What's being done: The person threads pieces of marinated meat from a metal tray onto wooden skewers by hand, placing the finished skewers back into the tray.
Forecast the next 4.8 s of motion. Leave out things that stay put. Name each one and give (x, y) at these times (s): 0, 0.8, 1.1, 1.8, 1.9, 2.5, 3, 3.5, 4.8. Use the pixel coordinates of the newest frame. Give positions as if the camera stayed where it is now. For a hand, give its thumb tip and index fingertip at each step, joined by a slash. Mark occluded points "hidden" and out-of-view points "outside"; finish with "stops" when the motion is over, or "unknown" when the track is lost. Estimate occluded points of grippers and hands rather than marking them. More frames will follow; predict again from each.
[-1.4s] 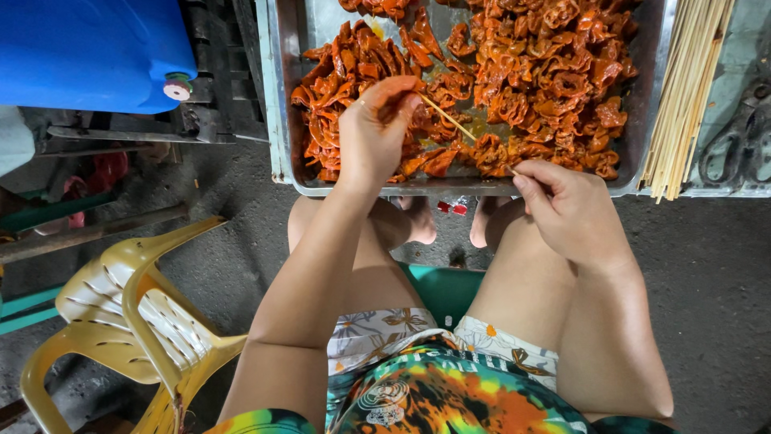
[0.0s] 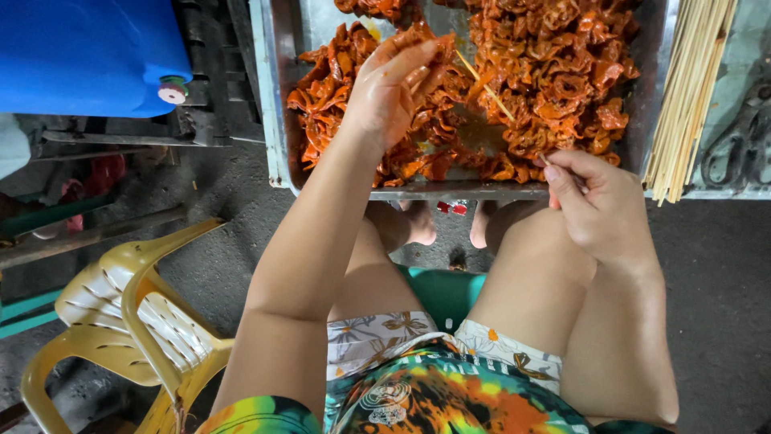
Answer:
wooden skewer with marinated meat: (513, 121) (507, 127) (505, 128) (502, 123) (500, 121) (495, 124) (491, 117) (488, 113) (485, 128)
curly marinated meat piece: (434, 63) (441, 64) (445, 70) (461, 74) (460, 71) (445, 74) (479, 100) (484, 108) hidden
left hand: (423, 47)/(422, 36) (439, 68)/(434, 44) (428, 59)/(430, 49) (429, 73)/(435, 60) (440, 83)/(453, 81) (426, 63)/(426, 49) (469, 108)/(477, 91) (449, 97)/(459, 77) (422, 77)/(419, 55)
right hand: (551, 170)/(543, 168) (544, 174)/(539, 173) (541, 175)/(535, 171) (539, 174)/(534, 166) (539, 172)/(534, 162) (533, 173)/(531, 163) (528, 173)/(525, 166) (522, 167)/(517, 158) (531, 176)/(530, 169)

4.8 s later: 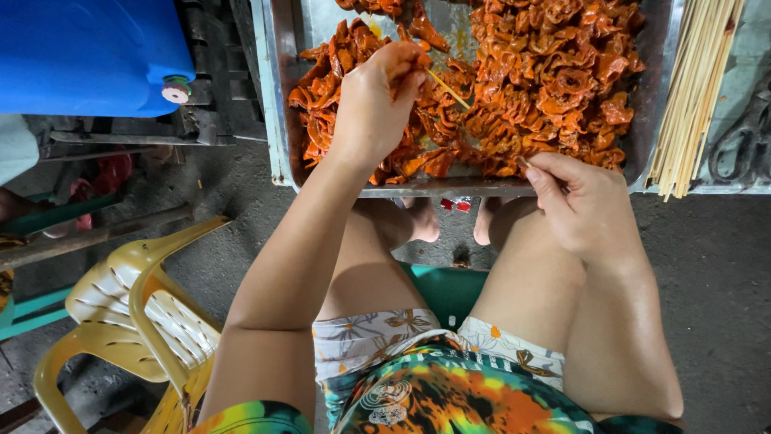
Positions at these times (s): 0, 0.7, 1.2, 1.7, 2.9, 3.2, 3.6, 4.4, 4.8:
wooden skewer with marinated meat: (484, 123) (481, 122) (483, 120) (567, 91) (511, 112) (508, 112) (508, 110) (502, 113) (497, 115)
small marinated meat strip: (418, 63) (432, 73) (435, 71) (518, 10) (468, 61) (468, 65) hidden hidden hidden
long curly marinated meat piece: hidden hidden hidden (455, 90) (432, 49) (444, 61) (454, 66) (448, 58) (437, 65)
left hand: (419, 73)/(417, 50) (430, 87)/(428, 60) (448, 95)/(451, 82) (462, 86)/(458, 70) (429, 53)/(431, 29) (443, 69)/(447, 46) (449, 82)/(451, 53) (437, 66)/(439, 45) (414, 77)/(414, 46)
right hand: (531, 172)/(530, 164) (528, 173)/(529, 162) (529, 169)/(533, 157) (591, 150)/(583, 145) (558, 170)/(551, 160) (556, 172)/(549, 164) (548, 170)/(541, 164) (543, 171)/(540, 166) (540, 169)/(537, 160)

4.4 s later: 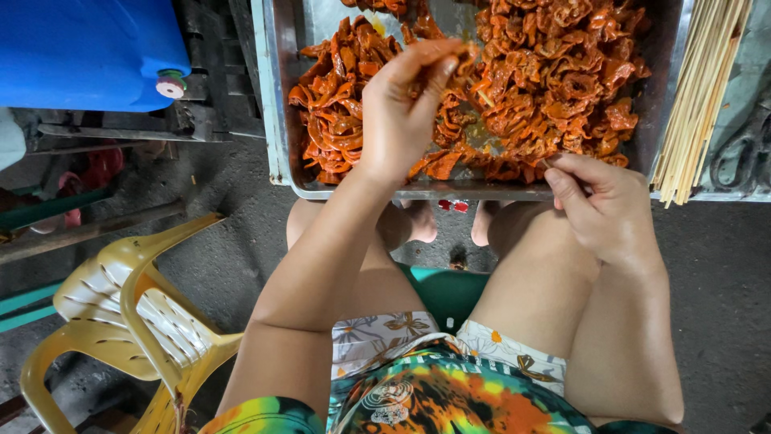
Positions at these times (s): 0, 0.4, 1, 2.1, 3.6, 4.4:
left hand: (450, 65)/(453, 44) (426, 76)/(426, 44) (424, 58)/(425, 46) (436, 76)/(443, 62) (430, 91)/(452, 35) (439, 58)/(442, 27)

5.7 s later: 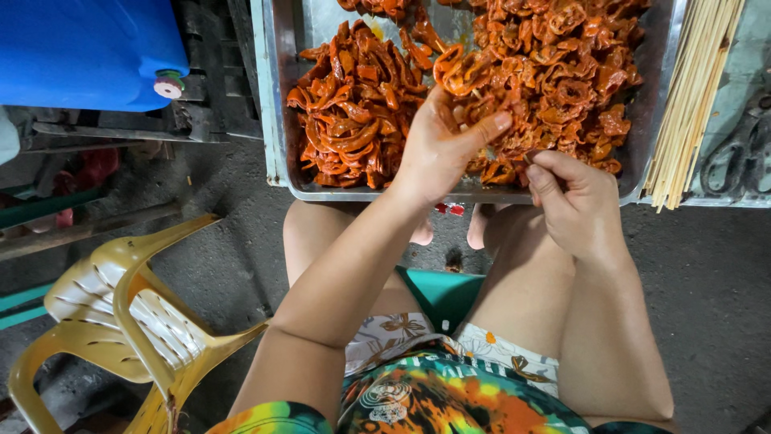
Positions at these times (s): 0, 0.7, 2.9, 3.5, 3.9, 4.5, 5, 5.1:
wooden skewer with marinated meat: (494, 113) (492, 110) outside stops
wooden skewer: hidden hidden hidden hidden outside (646, 103) (629, 91) (628, 92)
left hand: (502, 118)/(490, 77) (508, 129)/(493, 91) (477, 188)/(470, 147) (481, 181)/(469, 155) (476, 176)/(465, 168) (451, 92)/(466, 70) (447, 65)/(450, 38) (457, 55)/(452, 40)

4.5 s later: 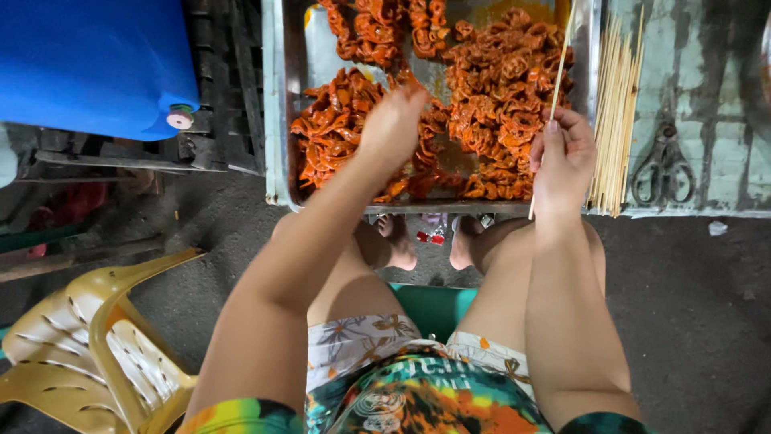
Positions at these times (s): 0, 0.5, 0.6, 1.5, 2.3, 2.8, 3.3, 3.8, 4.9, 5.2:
wooden skewer: (552, 116) (539, 108) (539, 109) (479, 141) (524, 138) (519, 136) (502, 155) (500, 160) (534, 134) (539, 130)
short marinated meat strip: hidden hidden (412, 81) (423, 88) (491, 87) (478, 96) (456, 124) (452, 128) (505, 100) (510, 95)
wrinkled marinated meat piece: hidden hidden hidden hidden (440, 113) (427, 116) (430, 118) (434, 117) (500, 91) (511, 85)
left hand: (411, 117)/(421, 101) (407, 100)/(408, 80) (414, 92)/(410, 80) (425, 99)/(429, 85) (446, 126)/(438, 117) (435, 129)/(432, 116) (419, 109)/(422, 101) (427, 108)/(427, 100) (447, 125)/(451, 97) (455, 163)/(476, 146)
right hand: (552, 122)/(548, 115) (540, 119)/(536, 111) (536, 120)/(533, 113) (490, 154)/(484, 139) (527, 149)/(524, 128) (528, 150)/(521, 133) (515, 163)/(502, 151) (515, 171)/(497, 153) (543, 147)/(536, 132) (548, 143)/(541, 129)

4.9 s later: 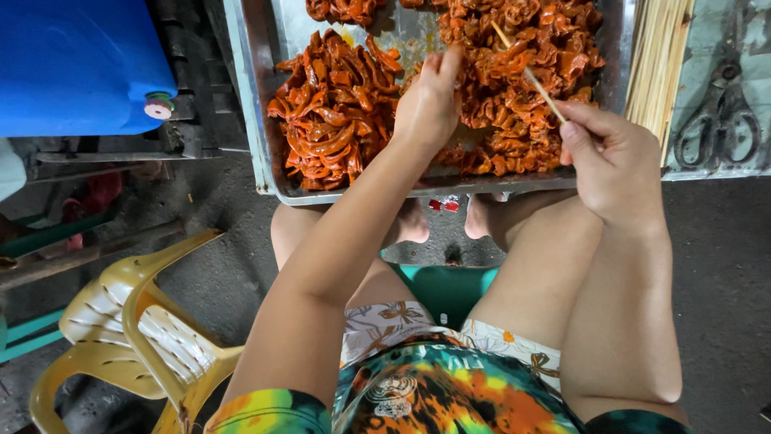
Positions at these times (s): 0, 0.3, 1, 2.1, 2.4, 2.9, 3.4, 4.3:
wooden skewer: (555, 110) (563, 105) (567, 107) (565, 109) (538, 137) (529, 142) stops
short marinated meat strip: (518, 66) (525, 60) (529, 58) (530, 62) (490, 101) (481, 109) (479, 109) (475, 107)
wrinkled marinated meat piece: (512, 55) (525, 46) (528, 46) (528, 51) (485, 92) (473, 101) hidden hidden
long marinated meat piece: hidden hidden (481, 100) (482, 102) (441, 87) (430, 81) (450, 85) (451, 83)
left hand: (453, 94)/(457, 59) (463, 142)/(489, 119) (472, 114)/(479, 92) (480, 105)/(488, 95) (430, 80)/(442, 64) (415, 65)/(421, 59) (436, 79)/(445, 60) (438, 76)/(438, 58)
right hand: (567, 126)/(559, 106) (573, 121)/(566, 103) (575, 121)/(569, 101) (575, 128)/(567, 105) (552, 147)/(539, 129) (542, 153)/(527, 135) (539, 154)/(525, 135) (534, 150)/(521, 132)

